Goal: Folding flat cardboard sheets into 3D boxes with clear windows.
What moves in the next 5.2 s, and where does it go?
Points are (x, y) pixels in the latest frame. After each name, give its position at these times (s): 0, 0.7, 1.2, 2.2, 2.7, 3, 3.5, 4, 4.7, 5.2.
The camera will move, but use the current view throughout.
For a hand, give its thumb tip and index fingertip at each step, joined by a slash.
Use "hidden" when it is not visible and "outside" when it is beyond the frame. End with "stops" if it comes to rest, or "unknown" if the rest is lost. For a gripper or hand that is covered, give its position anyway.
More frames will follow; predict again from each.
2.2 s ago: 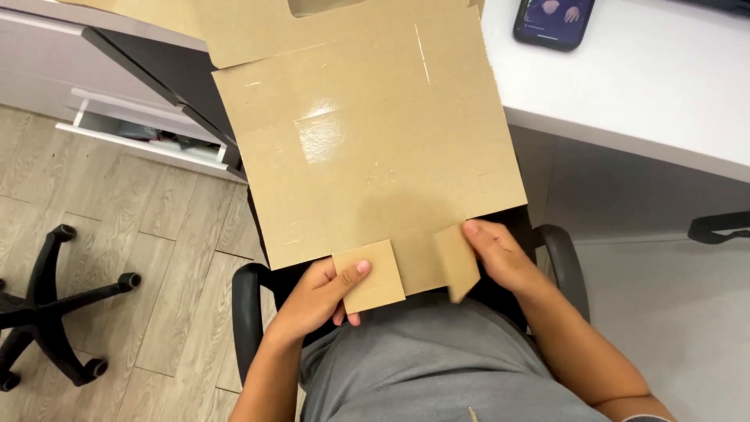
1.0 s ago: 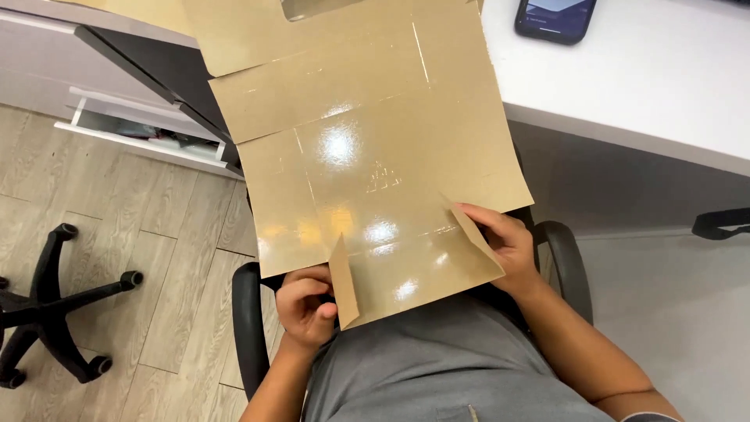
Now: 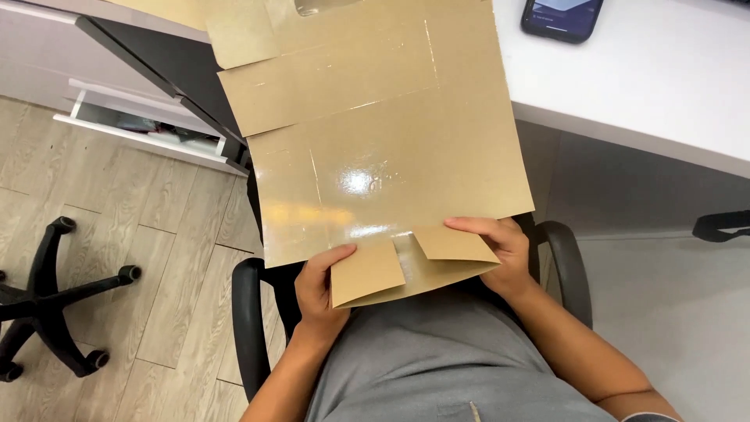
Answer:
left hand: (349, 263)/(352, 244) (346, 256)/(349, 255) (325, 248)/(317, 215) (356, 250)/(354, 244) (345, 243)/(334, 229) (348, 249)/(350, 240) (353, 251)/(356, 248) (356, 245)/(347, 231) (357, 244)/(344, 229) (301, 251)/(357, 217)
right hand: (455, 243)/(453, 223) (459, 231)/(463, 220) (438, 233)/(448, 205) (452, 230)/(452, 215) (443, 224)/(448, 210) (450, 226)/(454, 220) (453, 224)/(449, 212) (448, 224)/(454, 204) (440, 229)/(452, 205) (504, 213)/(443, 203)

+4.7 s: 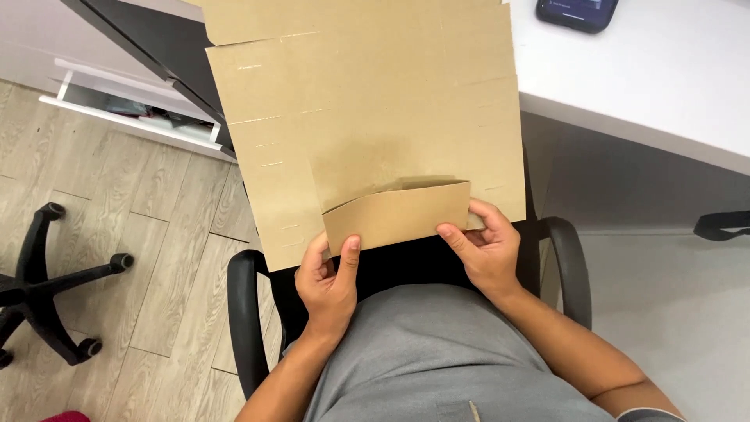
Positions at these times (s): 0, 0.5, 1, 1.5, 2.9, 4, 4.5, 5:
brown cardboard box blank with clear window: (377, 98) (376, 95) (379, 94) (380, 95) (384, 78) (368, 111) (374, 114) (384, 118)
left hand: (359, 241)/(346, 224) (302, 249)/(360, 213) (297, 247)/(334, 251) (320, 264)/(360, 231) (263, 284)/(233, 211) (310, 267)/(312, 252) (354, 260)/(293, 192) (350, 263)/(290, 196)
right hand: (445, 226)/(458, 201) (513, 212)/(449, 199) (521, 192)/(470, 213) (519, 240)/(479, 201) (529, 222)/(549, 154) (496, 232)/(509, 176) (501, 237)/(511, 175) (552, 257)/(495, 201)

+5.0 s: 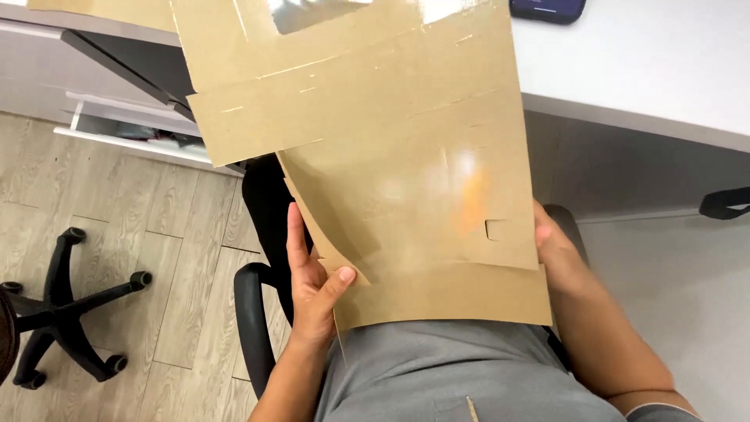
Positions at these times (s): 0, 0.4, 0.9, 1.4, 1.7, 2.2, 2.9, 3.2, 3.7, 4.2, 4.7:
brown cardboard box blank with clear window: (369, 127) (373, 135) (319, 162) (309, 169) (325, 172) (372, 146) (382, 137) (374, 131) (368, 136) stops
left hand: (347, 267)/(287, 207) (366, 281)/(307, 217) (346, 316)/(279, 263) (302, 318)/(296, 285) (319, 271)/(316, 256) (349, 243)/(350, 231) (357, 226)/(360, 208) (347, 224)/(351, 208) (344, 229)/(347, 211) stops
right hand: (541, 249)/(485, 198) (478, 240)/(455, 185) (418, 228)/(411, 162) (379, 241)/(367, 216) (407, 225)/(390, 215) (442, 213)/(432, 183) (627, 23)/(612, 29) (579, 20)/outside (596, 20)/outside (590, 21)/outside (590, 21)/outside

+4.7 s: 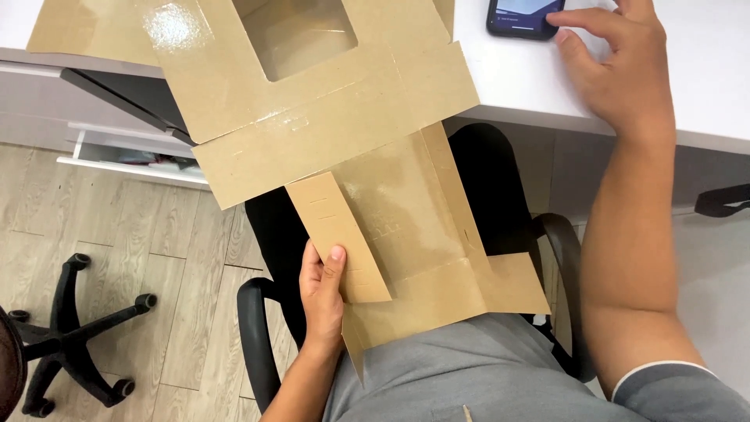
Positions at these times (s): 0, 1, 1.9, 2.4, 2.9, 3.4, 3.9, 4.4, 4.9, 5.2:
left hand: (337, 249)/(338, 231) (337, 249)/(339, 229) (338, 249)/(340, 229) (337, 248)/(341, 231) (338, 249)/(339, 231) (337, 248)/(340, 228) (337, 249)/(340, 228) (335, 247)/(338, 228) (327, 242)/(327, 234) (330, 252)/(305, 216)
right hand: (566, 35)/(551, 14) (564, 34)/(553, 13) (565, 32)/(552, 16) (555, 44)/outside (558, 45)/outside (558, 44)/outside (560, 44)/outside (574, 33)/outside (494, 197)/(460, 181) (443, 249)/(430, 217)

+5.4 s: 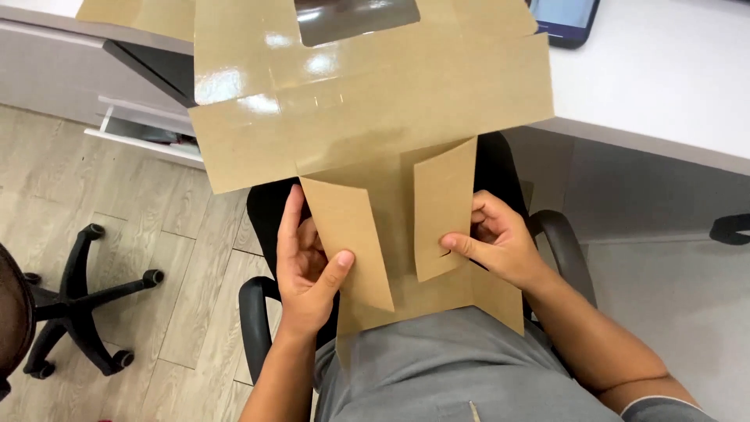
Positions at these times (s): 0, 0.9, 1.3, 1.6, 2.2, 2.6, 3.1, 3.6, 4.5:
brown cardboard box blank with clear window: (384, 155) (326, 192) (306, 209) (316, 191) (364, 145) (384, 158) (376, 204) (365, 182) (311, 169)
left hand: (342, 250)/(290, 191) (293, 286)/(205, 233) (285, 301)/(149, 282) (290, 277)/(220, 270) (308, 280)/(266, 199) (311, 243)/(272, 215) (312, 257)/(307, 232) (302, 213)/(293, 204) (250, 207)/(214, 177)
right hand: (448, 241)/(452, 220) (428, 205)/(456, 92) (419, 184)/(438, 82) (428, 202)/(409, 126) (493, 205)/(468, 147) (506, 182)/(478, 161) (441, 164)/(436, 150) (423, 143)/(428, 133) (429, 184)/(405, 153)

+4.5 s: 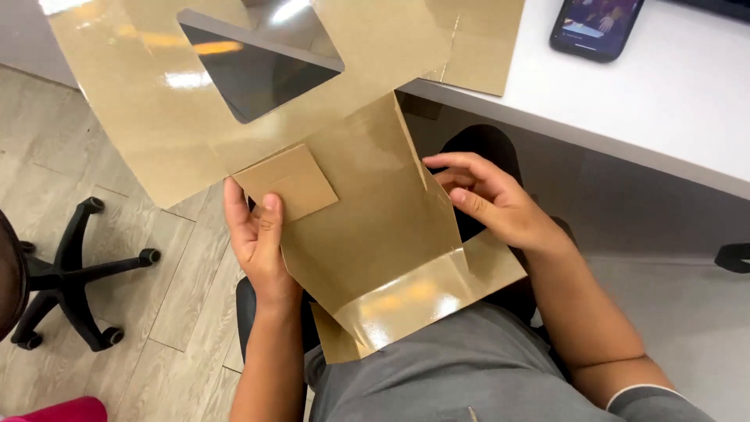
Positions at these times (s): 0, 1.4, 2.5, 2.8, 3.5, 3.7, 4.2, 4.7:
brown cardboard box blank with clear window: (334, 164) (393, 164) (383, 245) (415, 241) (442, 221) (441, 225) (453, 243) (398, 247)
left hand: (268, 197)/(232, 163) (322, 213)/(265, 137) (309, 348)/(292, 276) (349, 328)/(358, 296) (384, 243)/(393, 216) (419, 253)/(395, 222) (429, 305)/(428, 264) (357, 309)/(352, 290)
right hand: (454, 191)/(431, 157) (487, 136)/(479, 112) (496, 225)/(446, 212) (544, 247)/(491, 234) (526, 260)/(505, 251) (527, 255)/(507, 246) (536, 232)/(526, 210) (517, 280)/(469, 213)

